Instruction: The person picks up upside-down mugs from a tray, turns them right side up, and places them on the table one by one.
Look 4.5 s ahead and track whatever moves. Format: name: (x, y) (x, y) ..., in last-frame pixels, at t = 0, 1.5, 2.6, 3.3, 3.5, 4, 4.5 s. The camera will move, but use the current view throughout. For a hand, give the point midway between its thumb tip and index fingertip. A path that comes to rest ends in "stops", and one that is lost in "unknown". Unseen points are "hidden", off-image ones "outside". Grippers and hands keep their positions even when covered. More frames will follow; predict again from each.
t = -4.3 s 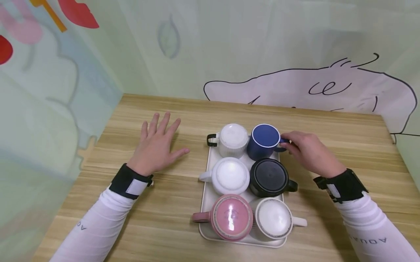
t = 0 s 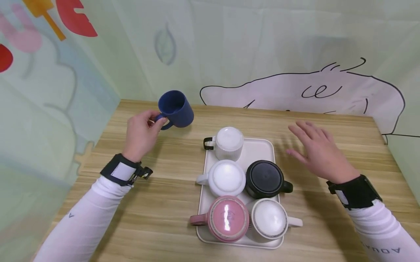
left hand: (157, 119) (156, 121) (155, 122) (160, 123) (166, 127) (178, 143) (178, 157)

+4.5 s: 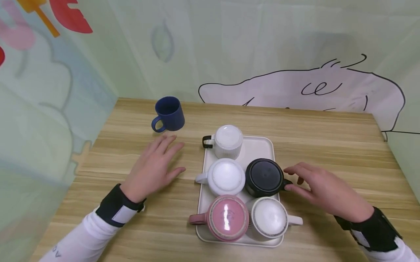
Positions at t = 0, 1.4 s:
black mug: (265, 178) (271, 154)
left hand: (177, 156) (187, 153)
right hand: (275, 180) (284, 164)

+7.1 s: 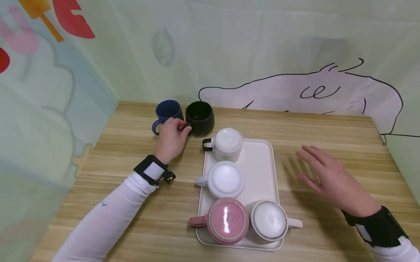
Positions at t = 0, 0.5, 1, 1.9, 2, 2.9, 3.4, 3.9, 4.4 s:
left hand: (181, 127) (182, 128) (181, 128) (178, 136) (178, 138) (179, 160) (178, 168) stops
right hand: (288, 165) (288, 167) (288, 170) (289, 181) (289, 184) (282, 218) (278, 224) (277, 224) (279, 219)

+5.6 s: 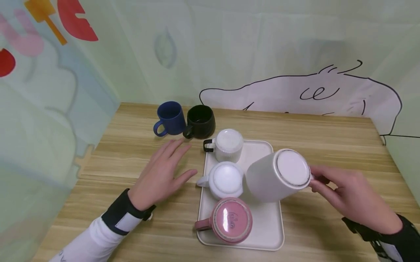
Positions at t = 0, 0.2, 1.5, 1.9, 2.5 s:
tall white ribbed mug: (278, 175) (274, 159) (258, 96) (257, 94) (241, 93)
left hand: (186, 157) (192, 153) (232, 128) (230, 122) (219, 116)
right hand: (296, 181) (291, 167) (248, 122) (241, 120) (252, 125)

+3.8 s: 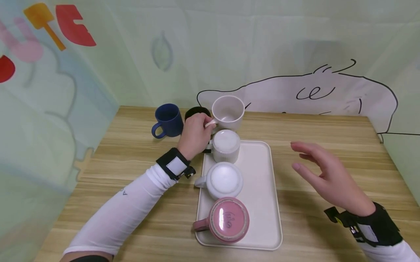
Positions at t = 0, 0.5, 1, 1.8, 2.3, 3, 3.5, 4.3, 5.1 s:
left hand: (207, 124) (207, 126) (207, 127) (207, 127) (203, 126) (198, 131) (196, 136) (200, 141) (204, 143)
right hand: (283, 156) (285, 161) (284, 163) (285, 167) (286, 169) (286, 171) stops

